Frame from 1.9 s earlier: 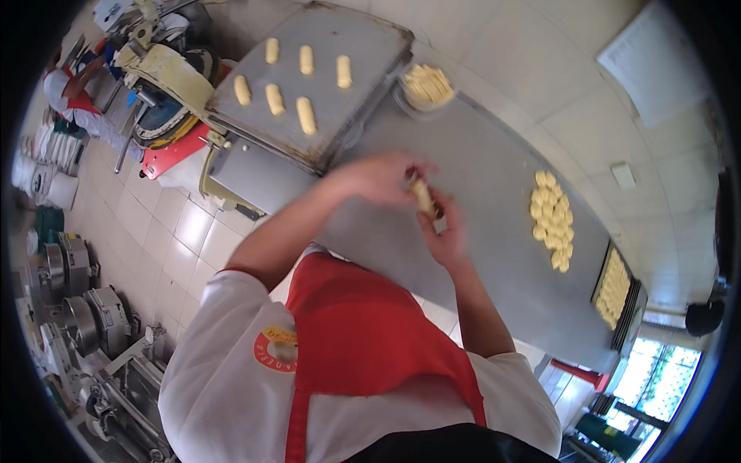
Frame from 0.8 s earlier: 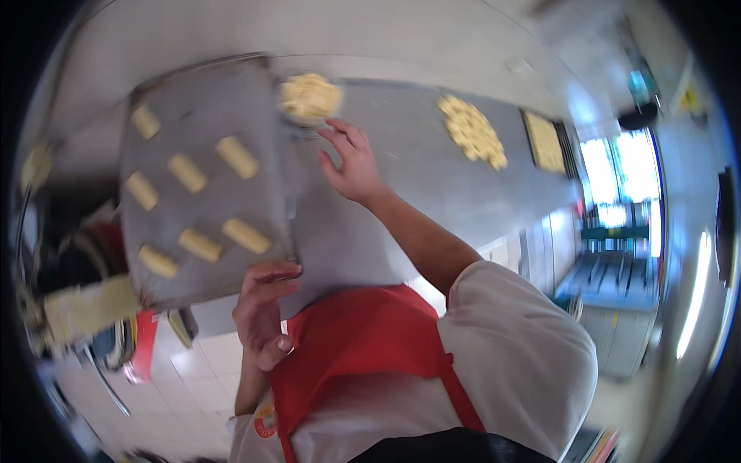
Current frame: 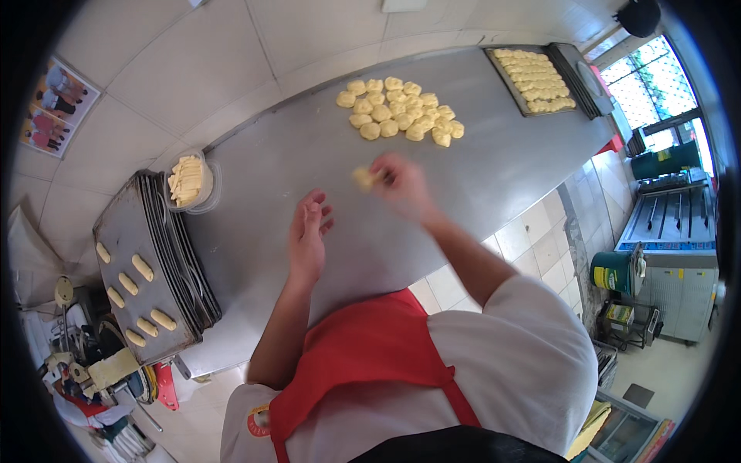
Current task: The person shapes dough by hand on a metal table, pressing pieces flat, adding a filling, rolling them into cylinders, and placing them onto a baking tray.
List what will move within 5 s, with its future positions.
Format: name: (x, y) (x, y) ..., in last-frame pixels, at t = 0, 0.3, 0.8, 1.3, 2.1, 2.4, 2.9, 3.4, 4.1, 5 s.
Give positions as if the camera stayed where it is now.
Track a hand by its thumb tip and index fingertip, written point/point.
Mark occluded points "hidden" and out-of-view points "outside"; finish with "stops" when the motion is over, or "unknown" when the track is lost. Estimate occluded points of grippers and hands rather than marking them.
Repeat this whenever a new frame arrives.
yellow dough piece: (365, 178) (344, 198) (297, 243) (312, 259) (311, 269) (311, 269) (311, 269) (321, 269) stops
left hand: (310, 206)/(326, 206) (307, 229)/(319, 248) (276, 280)/(276, 271) (332, 305)/(326, 280) (191, 166)/(184, 170) (186, 158)/(180, 162) (238, 209)/(240, 201) (307, 258)/(304, 248) (313, 270)/(307, 253) (318, 276)/(312, 258)
right hand: (373, 181)/(372, 172) (320, 225)/(322, 233) (316, 289)/(307, 282) (355, 293)/(334, 269) (394, 225)/(380, 208) (384, 212)/(370, 198) (291, 218)/(284, 202) (320, 253)/(312, 240) (322, 264)/(315, 252) (327, 274)/(318, 260)

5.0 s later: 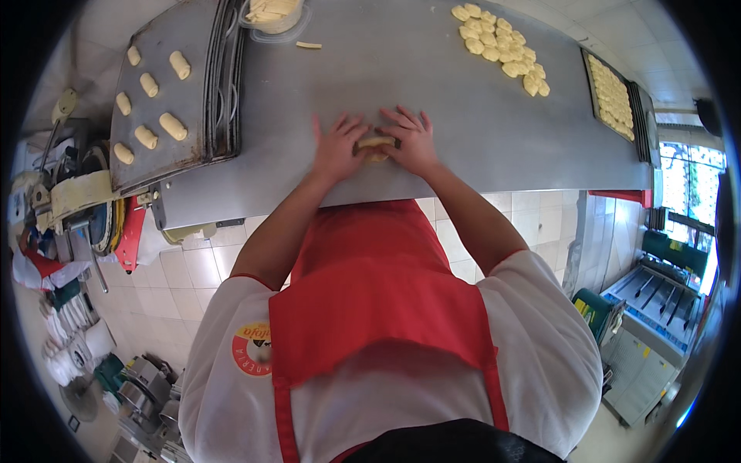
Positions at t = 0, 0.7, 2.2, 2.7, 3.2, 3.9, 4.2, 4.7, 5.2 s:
yellow dough piece: (375, 145) (374, 145) (379, 164) (375, 166) hidden (158, 43) stops
yellow dough piece: hidden hidden hidden hidden hidden hidden (470, 48) (418, 99) (438, 30)
left hand: (367, 152)/(369, 132) (367, 152)/(364, 131) (363, 179)/(351, 155) (363, 170)/(364, 146) (70, 233)/(47, 200) (174, 179)/(192, 137) (299, 129)/(312, 95) (409, 59)/(417, 79) (300, 110)/(326, 115)
right hand: (378, 154)/(374, 137) (373, 159)/(373, 132) (391, 175)/(402, 155) (388, 169)/(378, 151) (114, 27)/(112, 2) (237, 47)/(224, 32) (459, 65)/(455, 46) (446, 87)/(449, 76) (444, 38)/(447, 23)

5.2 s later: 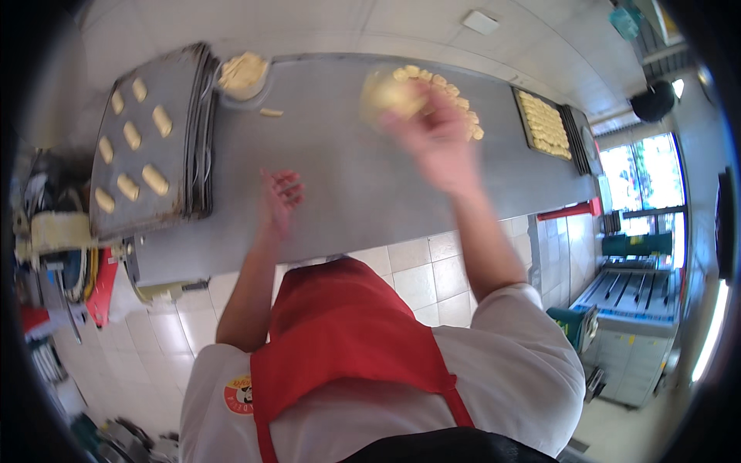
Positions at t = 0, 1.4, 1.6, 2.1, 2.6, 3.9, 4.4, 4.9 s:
yellow dough piece: (391, 98) (330, 193) (330, 195) (334, 202) (331, 202) (335, 210) (324, 206) (329, 215)
pale cheese stick: (271, 112) (322, 159) (323, 174) hidden hidden hidden hidden hidden
left hand: (269, 171)/(291, 176) (311, 165)/(312, 153) (323, 181)/(322, 163) (324, 200)/(326, 187) (320, 208)/(322, 188) (325, 222)/(325, 200) (319, 215)/(315, 195) (312, 227)/(302, 204)
right hand: (397, 109)/(400, 95) (358, 170)/(351, 153) (335, 174)/(329, 158) (338, 196)/(334, 182) (338, 206)/(334, 192) (337, 219)/(332, 196) (325, 222)/(322, 201) (337, 224)/(342, 210)

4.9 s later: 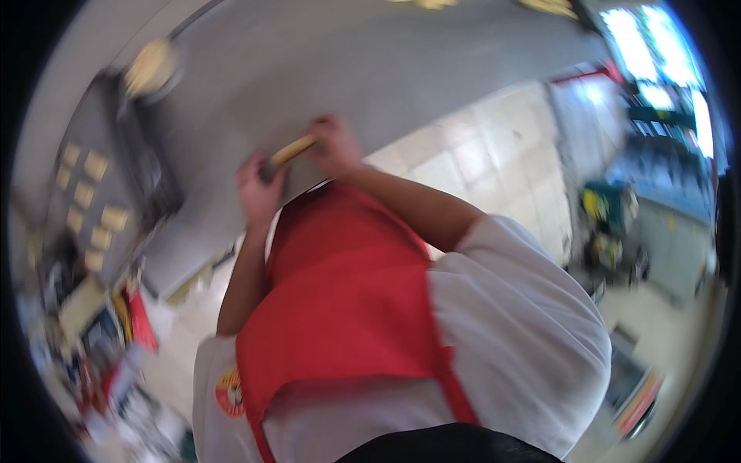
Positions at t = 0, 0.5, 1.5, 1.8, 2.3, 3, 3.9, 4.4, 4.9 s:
yellow dough roll: (63, 177) (63, 177) (63, 177) (63, 177) (127, 64) (516, 22) stops
yellow dough piece: (72, 154) (72, 154) (72, 154) (72, 154) (168, 35) (533, 44) stops
yellow dough piece: (292, 149) (293, 151) (87, 121) (89, 126) (221, 9) (549, 70) (545, 65) stops
yellow dough piece: hidden hidden hidden hidden hidden hidden (340, 66) (186, 14) (248, 117)
metal baking tray: (93, 194) (93, 194) (93, 194) (106, 188) (225, 97) (501, 71) (507, 55) stops
left hand: (282, 169)/(261, 152) (290, 165)/(275, 144) (82, 263)/(77, 256) (91, 253)/(91, 249) (105, 188)/(123, 176) (288, 86)/(286, 84) (309, 47)/(320, 61) (185, 171)/(213, 159) (278, 148)/(269, 126)
right hand: (306, 153)/(304, 137) (314, 147)/(299, 132) (94, 125)/(90, 106) (116, 134)/(127, 115) (301, 80)/(302, 72) (531, 116)/(531, 116) (355, 58)/(349, 48) outside (290, 134)/(271, 117)

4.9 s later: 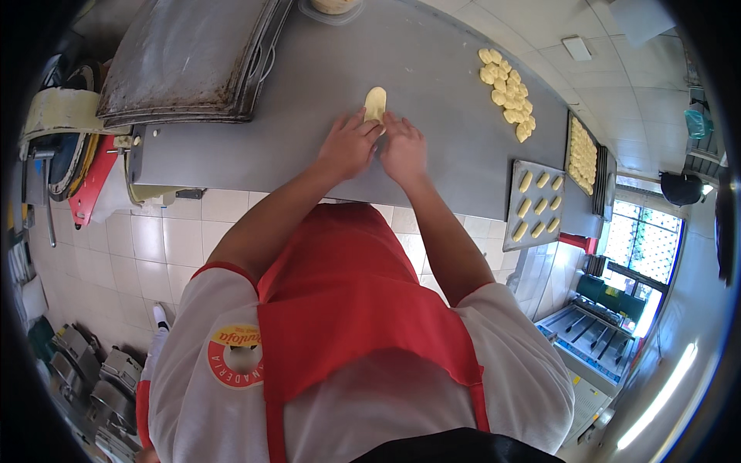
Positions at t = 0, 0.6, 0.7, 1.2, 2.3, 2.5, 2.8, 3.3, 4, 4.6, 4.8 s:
yellow dough piece: (375, 109) (377, 119) (377, 119) (377, 119) (380, 130) (380, 129) (379, 132) (374, 130) (375, 137) stops
left hand: (371, 150)/(378, 129) (348, 6)/outside outside outside (367, 121)/(369, 109) (365, 126)/(369, 112) (363, 133)/(369, 117) (362, 136)/(366, 118) (361, 143)/(365, 122) (361, 152)/(366, 131) (364, 151)/(369, 130)
right hand: (386, 149)/(384, 124) (428, 158)/(429, 129) (436, 157)/(436, 131) (439, 149)/(438, 125) (381, 122)/(379, 106) (382, 127)/(381, 112) (380, 136)/(378, 122) (373, 143)/(374, 127) (372, 149)/(375, 125) (368, 158)/(372, 130) (370, 156)/(374, 129)

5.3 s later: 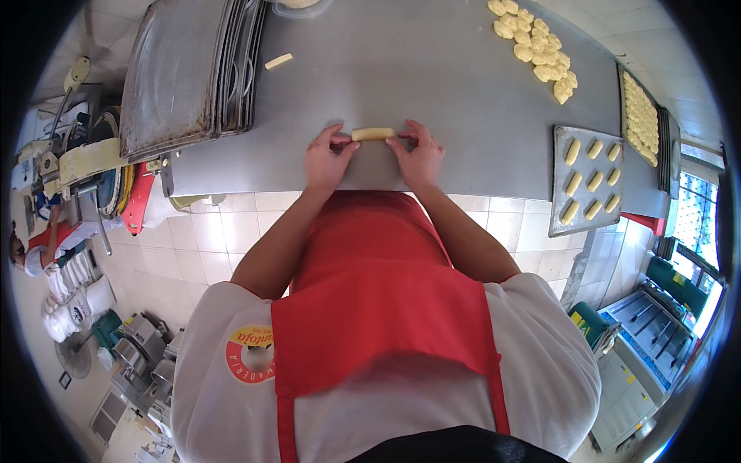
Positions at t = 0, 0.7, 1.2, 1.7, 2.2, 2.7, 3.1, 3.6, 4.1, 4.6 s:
yellow dough piece: (373, 134) (113, 135) (135, 113) stops
yellow dough piece: hidden hidden hidden hidden (497, 34) (406, 101) (557, 58) (376, 102) (369, 110) (369, 119)
pale cheese stick: (278, 61) (278, 61) (278, 61) (278, 61) (278, 61) (278, 61) (278, 61) (278, 61) (280, 58) (364, 85)
left hand: (360, 145)/(347, 121) (88, 208)/(61, 171) (125, 243)/(126, 211) (190, 189)/(207, 148) (408, 53)/(413, 40) (398, 68)/(394, 94) (306, 102)/(320, 106) (363, 171)/(371, 143) (288, 70)/(289, 52) (363, 93)/(362, 71)
right hand: (388, 141)/(402, 122) (142, 137)/(117, 119) (150, 120)/(144, 100) (435, 64)/(441, 43) (500, 42)/(498, 29) (409, 77)/(410, 85) (404, 89)/(418, 69) (394, 168)/(386, 135) (400, 153)/(390, 122) (381, 88)/(372, 70)

